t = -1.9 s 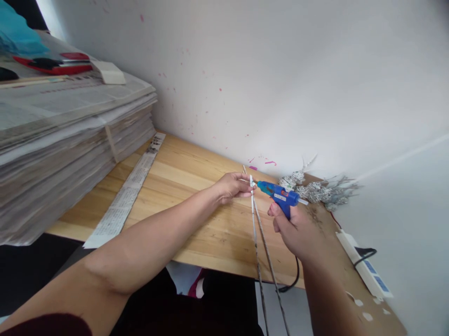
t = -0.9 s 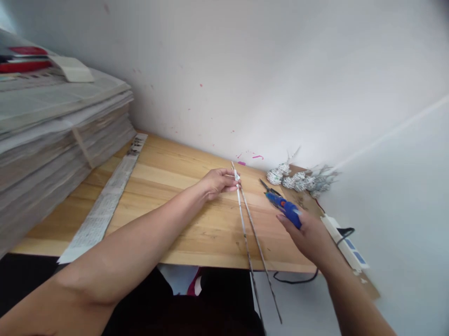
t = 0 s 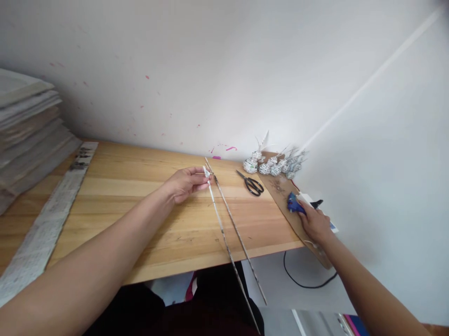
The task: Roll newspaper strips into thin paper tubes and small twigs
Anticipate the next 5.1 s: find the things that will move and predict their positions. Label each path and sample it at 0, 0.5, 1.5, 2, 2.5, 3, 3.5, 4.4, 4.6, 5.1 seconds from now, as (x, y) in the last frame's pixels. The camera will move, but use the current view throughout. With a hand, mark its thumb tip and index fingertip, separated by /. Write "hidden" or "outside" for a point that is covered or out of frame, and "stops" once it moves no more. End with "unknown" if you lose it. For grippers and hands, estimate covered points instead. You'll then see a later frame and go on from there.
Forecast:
rolled newspaper tube with white tip: (228, 247) (226, 238) (224, 215) (224, 212) (222, 215) (214, 217) (218, 216) (224, 216) (220, 215) (216, 218)
left hand: (210, 181)/(210, 172) (208, 177)/(208, 169) (199, 168)/(201, 164) (199, 165)/(199, 164) (201, 163)/(201, 165) (202, 163)/(200, 166) (200, 163)/(198, 165) (197, 159)/(200, 160) stops
right hand: (302, 211)/(299, 201) (238, 200)/(237, 197) (202, 175)/(198, 183) (204, 171)/(198, 181) (203, 172)/(198, 182) (199, 174)/(196, 185) (202, 174)/(200, 186) (204, 173)/(205, 184) (204, 172)/(205, 184) (199, 176)/(196, 188)

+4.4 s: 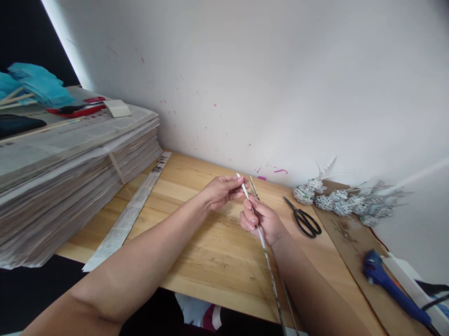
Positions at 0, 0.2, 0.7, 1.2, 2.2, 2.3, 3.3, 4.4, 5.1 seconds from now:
rolled newspaper tube with white tip: (266, 254) (261, 252) (255, 253) (256, 253) (262, 253) (261, 254) (252, 271) (286, 255) (296, 246)
rolled newspaper tube: (278, 268) (278, 268) (278, 268) (278, 268) (278, 268) (278, 268) (278, 268) (278, 268) (301, 252)
left hand: (244, 180)/(247, 181) (243, 180)/(249, 180) (245, 181)/(246, 183) (245, 181)/(246, 183) (245, 181)/(247, 186) (244, 182)/(247, 181) (240, 183)/(242, 174) (225, 171)/(225, 169) (225, 171)/(225, 170)
right hand: (250, 196)/(249, 209) (251, 196)/(249, 209) (244, 199)/(239, 211) (244, 197)/(239, 210) (247, 199)/(243, 210) (247, 199)/(243, 210) (245, 198)/(240, 214) (267, 210)/(272, 218) (283, 222)/(288, 227)

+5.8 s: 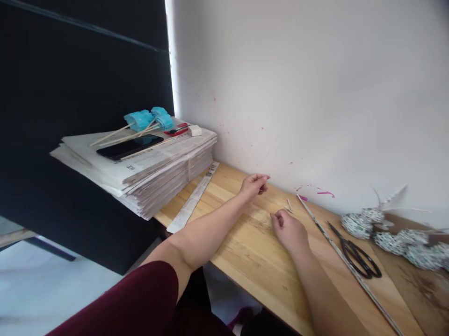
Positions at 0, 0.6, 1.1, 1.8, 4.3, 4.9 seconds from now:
long newspaper strip: (194, 197) (194, 197) (204, 200) (256, 201) (257, 199) (262, 200)
long newspaper strip: (194, 197) (194, 197) (204, 201) (258, 202) (212, 193) hidden
left hand: (267, 176)/(268, 178) (206, 238)/(213, 213) (187, 229)/(190, 227) (282, 210)/(275, 207) (213, 196)/(205, 197) unknown
right hand: (273, 215)/(276, 221) (275, 221)/(274, 222) (275, 221)/(275, 223) (283, 213)/(280, 218) (290, 211)/(278, 223) (289, 210)/(277, 223)

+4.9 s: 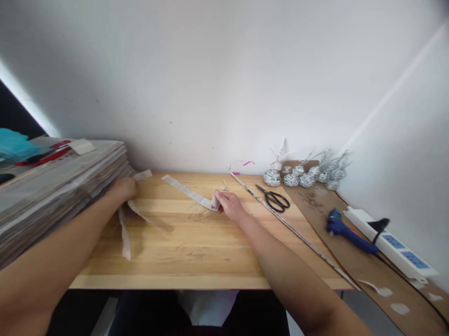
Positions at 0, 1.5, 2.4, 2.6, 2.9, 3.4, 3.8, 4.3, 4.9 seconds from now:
long newspaper strip: (191, 192) (205, 202) (193, 195) (192, 194) (192, 194) (198, 198) (190, 192) (187, 192) (183, 189)
right hand: (216, 191)/(213, 206) (223, 184)/(216, 204) (218, 190)/(218, 209) (217, 189)/(216, 208) (217, 189)/(219, 209) (222, 185)/(215, 204) (230, 182)/(218, 200) (230, 183)/(220, 188) (215, 192)/(215, 191)

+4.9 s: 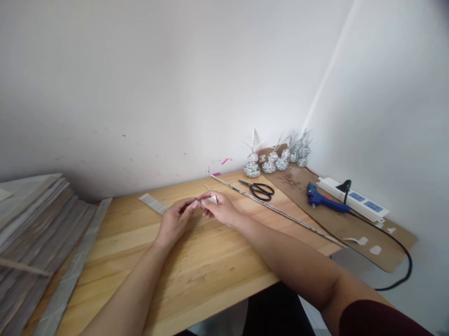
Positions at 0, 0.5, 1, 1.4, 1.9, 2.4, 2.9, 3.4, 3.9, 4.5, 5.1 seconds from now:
long newspaper strip: (161, 209) (159, 208) (156, 208) (156, 209) (156, 209) (155, 209) (158, 212) (157, 213) (157, 213) (192, 224) (190, 205)
left hand: (197, 205)/(198, 200) (187, 202)/(193, 195) (179, 200)/(185, 190) (181, 200)/(186, 191) (181, 200)/(187, 191) (183, 200)/(188, 191) (196, 204)/(197, 194) (193, 201)/(197, 198) (194, 203)/(194, 201) (167, 195)/(153, 187) (200, 227)/(200, 214)
right hand: (200, 201)/(200, 200) (206, 193)/(203, 190) (198, 205)/(198, 192) (199, 203)/(199, 192) (199, 202)/(199, 193) (199, 201)/(200, 192) (200, 205)/(199, 195) (200, 206)/(200, 190) (205, 199)/(200, 194) (210, 191)/(201, 198) (214, 186)/(211, 186)

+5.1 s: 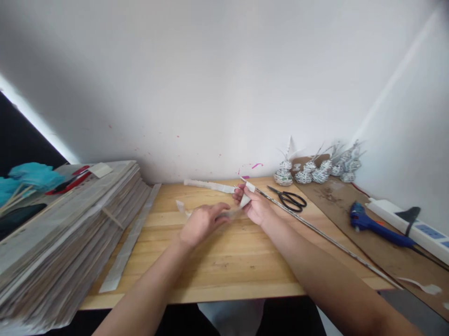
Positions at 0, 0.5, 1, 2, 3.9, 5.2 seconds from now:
long newspaper strip: (221, 200) (192, 257) (192, 282) outside (236, 255) (220, 266)
right hand: (243, 186)/(241, 186) (241, 191)/(236, 192) (234, 194)/(227, 202) (222, 210)/(222, 215) (231, 198)/(231, 206) (247, 185)/(247, 188)

